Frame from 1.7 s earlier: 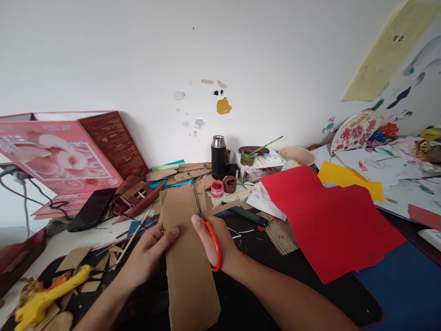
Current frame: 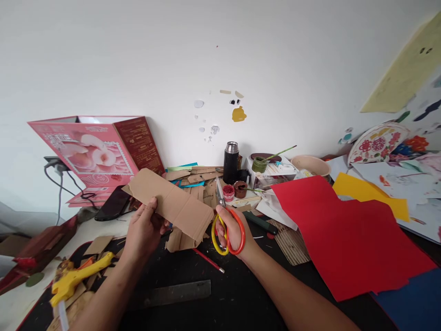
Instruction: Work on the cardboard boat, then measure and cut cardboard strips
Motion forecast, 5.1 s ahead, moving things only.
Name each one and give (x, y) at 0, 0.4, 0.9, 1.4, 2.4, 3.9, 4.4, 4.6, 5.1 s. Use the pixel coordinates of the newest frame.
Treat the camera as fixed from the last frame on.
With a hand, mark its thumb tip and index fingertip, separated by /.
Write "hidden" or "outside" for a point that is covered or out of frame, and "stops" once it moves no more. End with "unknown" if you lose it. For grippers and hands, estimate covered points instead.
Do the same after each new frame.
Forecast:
brown cardboard strip: (172, 204) (175, 205) (178, 198) (174, 221) (179, 231) (191, 248) (196, 250) stops
red and yellow scissors: (225, 217) (225, 216) (225, 224) (222, 222) (216, 220) (214, 233) stops
left hand: (162, 199)/(157, 202) (167, 200)/(164, 203) (172, 200)/(169, 206) (142, 204)/(146, 198) (174, 204)/(171, 206) (186, 214)/(185, 203) (187, 216)/(188, 208) stops
right hand: (217, 204)/(220, 221) (215, 206)/(217, 218) (215, 207)/(217, 219) (209, 215)/(217, 228) (218, 208)/(198, 219) (197, 225)/(196, 232) (198, 223)/(196, 230) (199, 222)/(196, 231) (200, 221)/(200, 233)

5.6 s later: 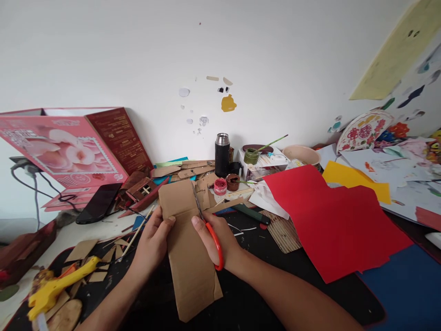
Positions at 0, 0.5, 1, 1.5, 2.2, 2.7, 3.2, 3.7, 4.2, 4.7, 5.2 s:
red and yellow scissors: (206, 227) (206, 227) (207, 226) (207, 227) (206, 225) (208, 224) (209, 225) (209, 225) (210, 225) (209, 224) (212, 220)
left hand: (177, 213)/(177, 205) (177, 214)/(178, 205) (178, 214)/(176, 205) (180, 217)/(179, 209) (175, 214)/(173, 205) (181, 218)/(180, 211) (183, 218)/(183, 208) (184, 219)/(183, 208) (184, 218)/(183, 209) (185, 218)/(183, 208) (182, 213)/(179, 210)
right hand: (190, 218)/(193, 232) (190, 217)/(194, 234) (189, 218)/(193, 233) (186, 223)/(189, 226) (187, 221)/(197, 232) (190, 217)/(195, 228) (191, 215)/(193, 228) (192, 213)/(195, 231) (192, 213)/(192, 230) (192, 214)/(198, 231) (199, 208)/(202, 225)

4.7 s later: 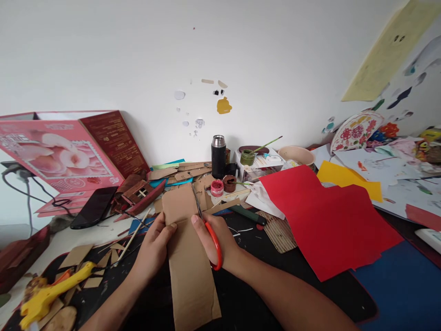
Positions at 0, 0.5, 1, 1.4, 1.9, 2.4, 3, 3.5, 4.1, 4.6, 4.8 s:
brown cardboard strip: (188, 255) (187, 246) (175, 246) (178, 247) (187, 229) (184, 235) (198, 207) (203, 200) (193, 194) (185, 201) (191, 197)
red and yellow scissors: (205, 226) (208, 222) (209, 220) (209, 223) (216, 221) (216, 221) (230, 206) (232, 205) (219, 218) (212, 224) (215, 220)
left hand: (181, 220)/(180, 211) (178, 216)/(176, 212) (175, 214)/(172, 217) (178, 215)/(175, 221) (188, 236)/(195, 224) (178, 244)/(192, 238) (154, 249)/(175, 246) (174, 239)/(185, 237) (171, 220)/(179, 216) (182, 216)/(186, 224) (180, 217)/(185, 222)
right hand: (188, 216)/(195, 234) (195, 210)/(199, 227) (196, 209)/(198, 221) (192, 212)/(200, 222) (202, 202)/(208, 214) (200, 204)/(205, 214) (222, 186)/(228, 201) (228, 184)/(232, 201) (212, 195)/(218, 219) (205, 201)/(212, 228) (209, 198)/(214, 222)

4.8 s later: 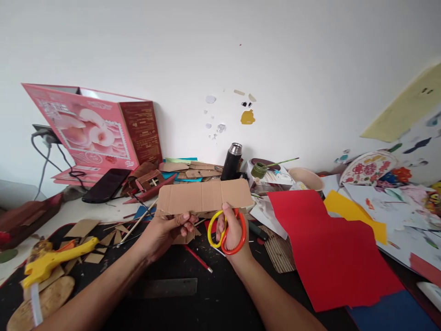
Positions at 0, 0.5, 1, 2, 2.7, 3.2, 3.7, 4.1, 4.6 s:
brown cardboard strip: (205, 197) (216, 189) (202, 215) hidden (160, 199) (160, 198) (162, 195) (162, 194) (138, 187)
red and yellow scissors: (226, 224) (238, 215) (235, 215) (210, 220) (246, 255) (247, 260) (240, 260) stops
clear plastic ruler: (163, 288) (163, 288) (163, 288) (163, 288) (163, 288) (163, 288) (163, 288) (149, 283) (220, 202)
left hand: (193, 214)/(193, 219) (168, 191)/(173, 186) (185, 217)/(189, 204) unknown
right hand: (223, 202)/(221, 226) (237, 193)/(236, 218) (229, 195)/(230, 217) (217, 216)/(193, 223) (236, 258)/(242, 255) (248, 269)/(246, 253) (193, 295)/(196, 274) (181, 290)/(187, 281) (229, 193)/(228, 197)

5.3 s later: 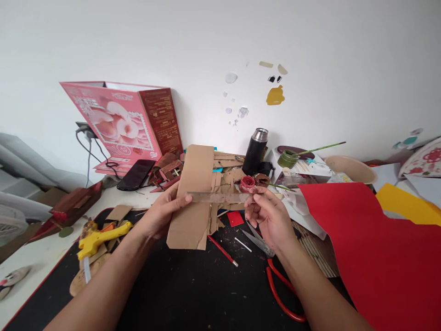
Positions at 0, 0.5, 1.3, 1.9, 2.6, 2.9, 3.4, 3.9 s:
brown cardboard strip: (193, 198) (196, 195) (204, 202) stops
left hand: (195, 195)/(197, 183) (201, 198)/(200, 189) (205, 198)/(207, 191) (206, 197)/(208, 192) (205, 197)/(205, 194) stops
right hand: (253, 194)/(252, 192) (246, 194)/(247, 202) (247, 192)/(249, 204) (248, 192)/(250, 204) (253, 191)/(252, 206) (255, 190)/(252, 206) (255, 189)/(253, 206) (259, 187)/(255, 207)

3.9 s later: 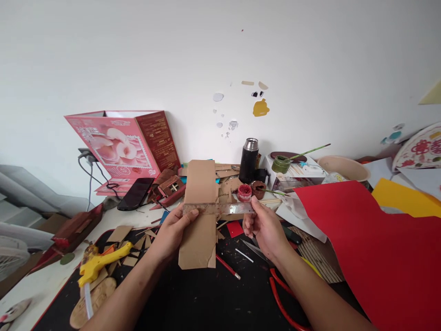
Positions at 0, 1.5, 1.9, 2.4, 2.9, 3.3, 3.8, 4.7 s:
brown cardboard strip: (200, 214) (198, 213) (202, 214) (212, 220) stops
clear plastic ruler: (219, 209) (219, 208) (225, 208) (234, 216) stops
left hand: (201, 209)/(201, 206) (199, 208)/(199, 206) (204, 210)/(203, 207) (214, 219)/(214, 213) (214, 219)/(215, 214) stops
right hand: (252, 195)/(251, 216) (242, 203)/(238, 223) (234, 211)/(228, 226) (228, 216)/(225, 225) (228, 217)/(225, 227) (229, 216)/(228, 229) (229, 216)/(226, 227) (227, 217)/(224, 227)

